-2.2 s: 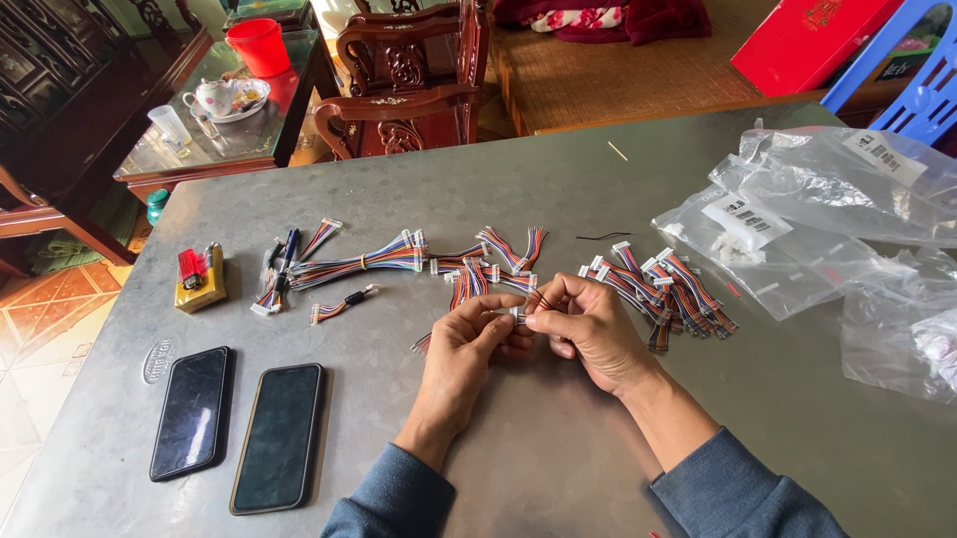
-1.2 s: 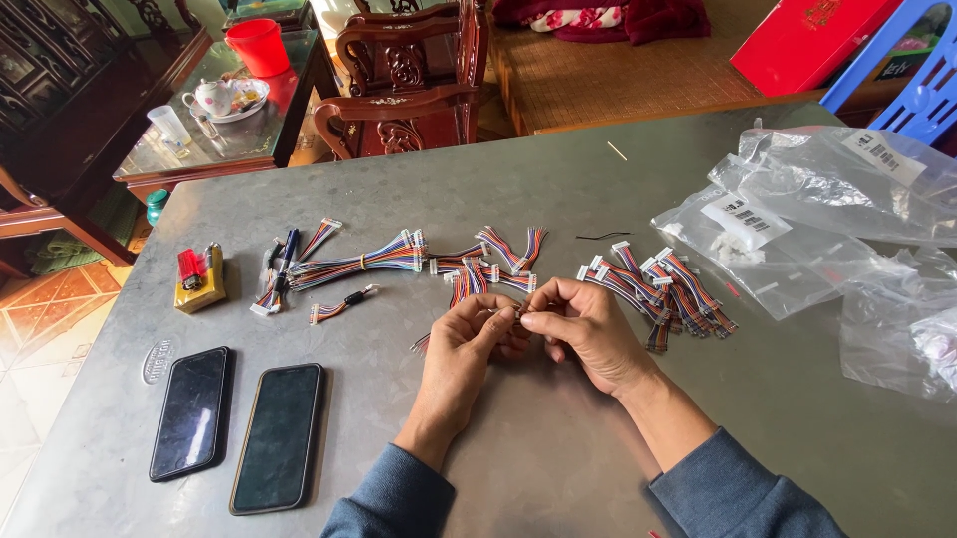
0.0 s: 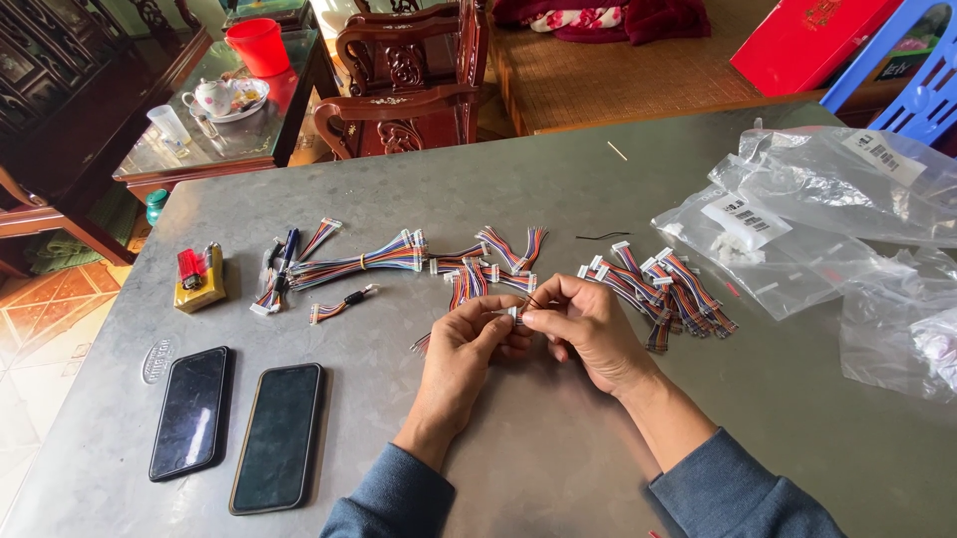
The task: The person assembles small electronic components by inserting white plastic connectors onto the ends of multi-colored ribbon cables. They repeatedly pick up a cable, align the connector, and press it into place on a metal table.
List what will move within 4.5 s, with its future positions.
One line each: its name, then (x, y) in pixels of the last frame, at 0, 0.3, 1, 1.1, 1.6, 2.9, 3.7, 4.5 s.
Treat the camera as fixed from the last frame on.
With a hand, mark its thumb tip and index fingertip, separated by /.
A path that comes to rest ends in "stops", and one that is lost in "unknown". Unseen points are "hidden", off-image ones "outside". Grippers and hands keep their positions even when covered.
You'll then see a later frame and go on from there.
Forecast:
left hand: (509, 318)/(521, 300) (510, 309)/(519, 304) (510, 316)/(521, 296) (509, 317)/(520, 298) (510, 320)/(521, 302) (512, 319)/(514, 286) (485, 334)/(488, 309) (493, 326)/(491, 304)
right hand: (520, 319)/(530, 315) (520, 323)/(533, 320) (524, 322)/(538, 318) (523, 324)/(536, 318) (523, 319)/(539, 317) (527, 316)/(544, 308) (532, 320)/(522, 299) (555, 276)/(557, 256)

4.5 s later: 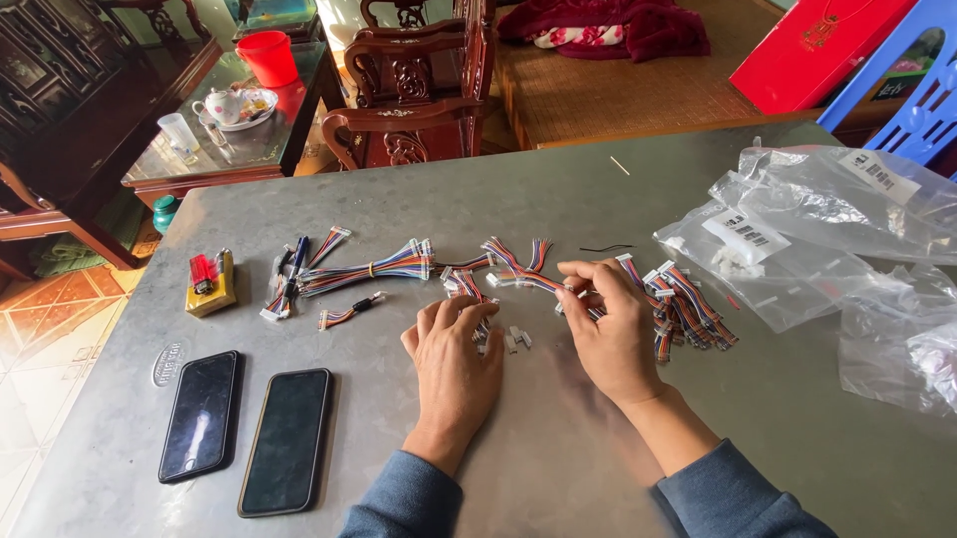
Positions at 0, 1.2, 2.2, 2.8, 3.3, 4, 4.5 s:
multi-colored ribbon cable: (535, 281) (531, 307) (568, 310) (554, 299) (554, 302) (540, 317) (536, 319)
white plastic connector: hidden hidden (494, 344) (491, 341) (522, 318) (511, 315) (515, 321)
left hand: (499, 335)/(497, 313) (511, 311)/(519, 323) (515, 348)/(502, 340) (511, 338)/(501, 332) (516, 322)/(527, 309) (505, 313)/(514, 303) (508, 317)/(515, 310)
right hand: (561, 286)/(562, 267) (528, 305)/(535, 319) (548, 291)/(552, 294) (538, 316)/(542, 313) (535, 316)/(543, 311) (520, 332)/(531, 329) (521, 335)/(530, 332)

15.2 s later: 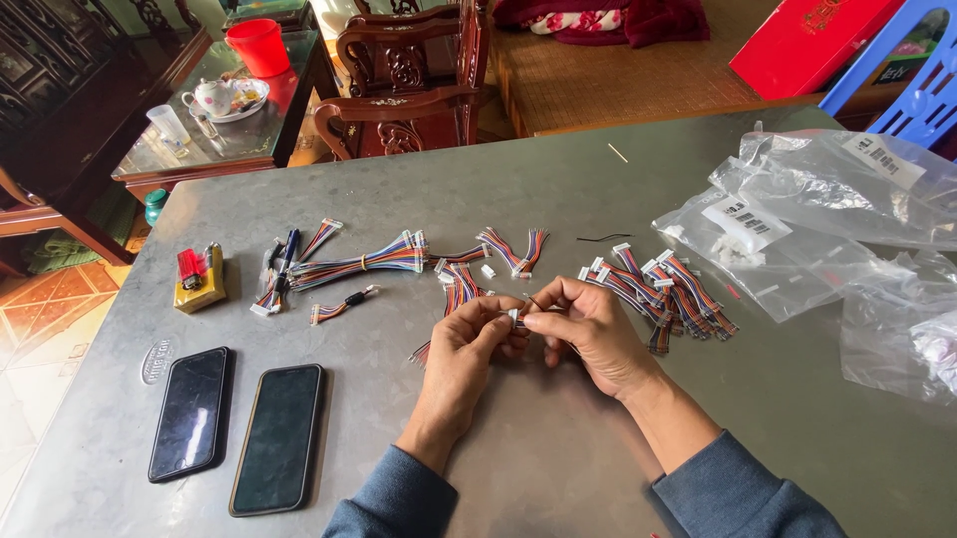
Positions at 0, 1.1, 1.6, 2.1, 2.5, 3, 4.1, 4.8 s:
multi-colored ribbon cable: (532, 317) (549, 339) (551, 340) (533, 316) stops

